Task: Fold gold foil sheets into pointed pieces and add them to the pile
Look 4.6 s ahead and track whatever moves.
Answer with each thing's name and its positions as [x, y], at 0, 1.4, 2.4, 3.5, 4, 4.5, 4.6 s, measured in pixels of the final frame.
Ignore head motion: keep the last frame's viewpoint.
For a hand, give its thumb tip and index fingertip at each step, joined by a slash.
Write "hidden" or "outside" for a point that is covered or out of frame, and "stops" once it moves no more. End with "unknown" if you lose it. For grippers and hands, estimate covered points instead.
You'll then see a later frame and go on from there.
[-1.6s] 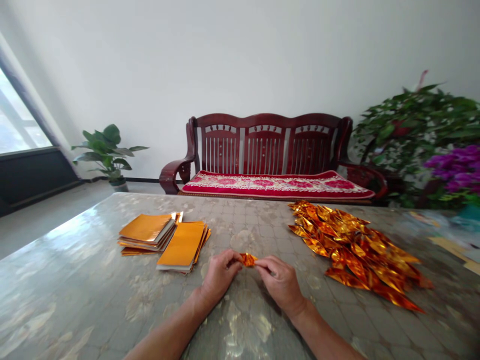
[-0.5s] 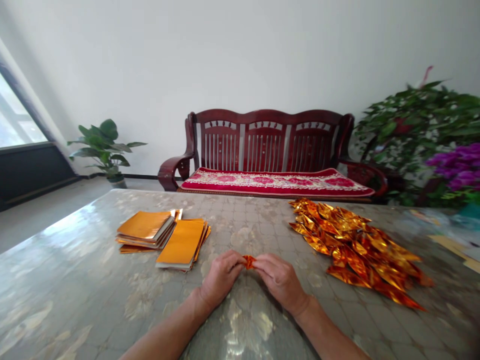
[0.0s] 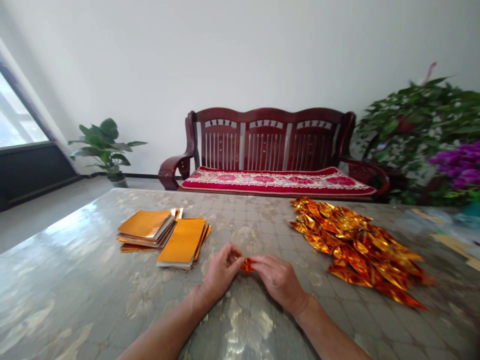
left hand: [241, 257]/[242, 259] [245, 262]/[246, 268] [244, 262]/[244, 269] [237, 264]/[249, 263] [243, 265]/[247, 267] stops

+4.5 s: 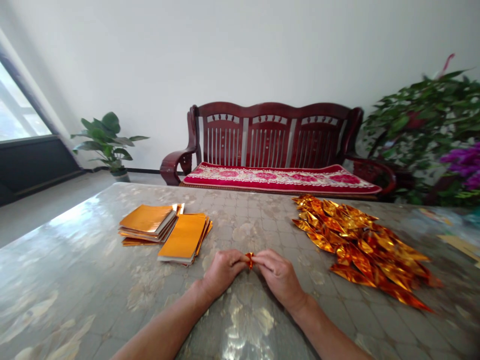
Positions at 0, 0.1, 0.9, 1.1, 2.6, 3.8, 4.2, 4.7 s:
left hand: [246, 263]/[251, 266] [246, 264]/[250, 267] [243, 261]/[248, 259] [244, 260]/[248, 266] [249, 265]/[250, 272] [246, 261]/[243, 269] [248, 264]/[242, 271] [247, 256]/[246, 265]
right hand: [258, 262]/[248, 259] [258, 262]/[248, 259] [261, 262]/[253, 250] [259, 262]/[252, 251] [259, 262]/[253, 268] [257, 259]/[248, 262] [259, 262]/[253, 270] [260, 256]/[254, 256]

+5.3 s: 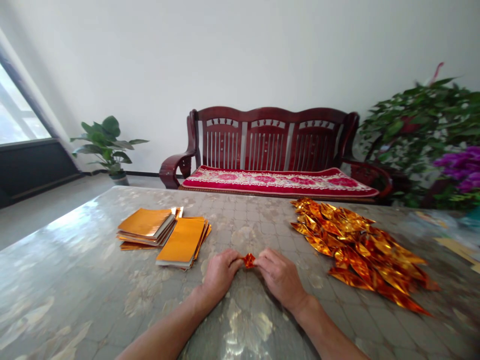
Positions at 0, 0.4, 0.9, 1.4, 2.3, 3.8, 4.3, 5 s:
left hand: [241, 259]/[246, 263] [242, 262]/[247, 265] [239, 260]/[243, 265] [235, 258]/[240, 253] [234, 257]/[237, 249] [240, 258]/[239, 252] [240, 257]/[240, 257] [235, 258]/[239, 260]
right hand: [259, 263]/[254, 265] [260, 263]/[254, 265] [263, 261]/[257, 264] [266, 258]/[258, 260] [267, 262]/[260, 252] [264, 259]/[260, 255] stops

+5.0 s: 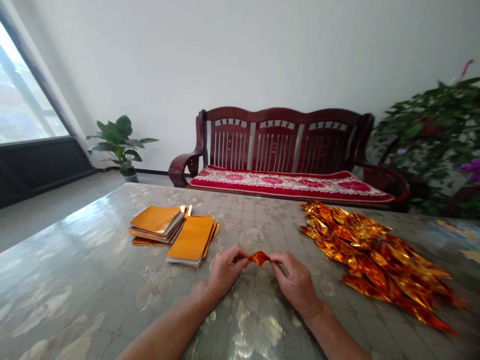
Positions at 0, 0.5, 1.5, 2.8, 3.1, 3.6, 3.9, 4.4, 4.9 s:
folded pointed gold foil piece: [259, 258] [259, 258] [381, 219] hidden hidden hidden hidden hidden hidden
left hand: [244, 259]/[247, 261] [245, 259]/[247, 261] [249, 261]/[248, 266] [215, 246]/[219, 245] [190, 248]/[195, 240] [190, 240]/[193, 245] [192, 251]/[195, 243] [191, 248]/[193, 250] [188, 246]/[191, 250]
right hand: [275, 261]/[268, 261] [277, 261]/[269, 260] [399, 228]/[393, 226] [279, 255]/[273, 252] stops

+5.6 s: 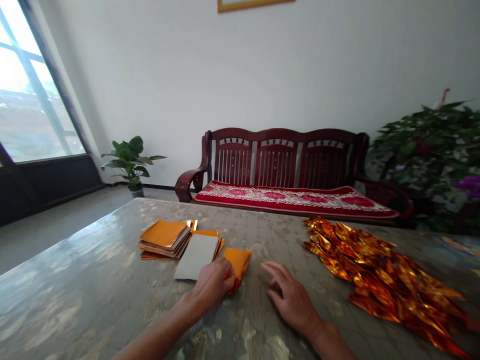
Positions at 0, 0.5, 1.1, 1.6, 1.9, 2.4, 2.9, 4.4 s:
gold foil sheet with white back: [235, 267] [259, 270] [262, 266] [262, 264] [266, 268] [271, 285] [262, 264] [264, 264]
left hand: [228, 276]/[230, 281] [234, 270]/[243, 269] [253, 282]/[255, 288] [252, 282]/[250, 289] [249, 279]/[254, 283] [249, 283]/[257, 288] [247, 278]/[249, 252] [254, 278]/[253, 285]
right hand: [276, 292]/[262, 266] [280, 283]/[267, 280] [279, 284]/[269, 280] [277, 283]/[275, 287] [285, 270]/[279, 270] [284, 277]/[283, 271] [290, 279]/[280, 277] [279, 279]/[279, 287]

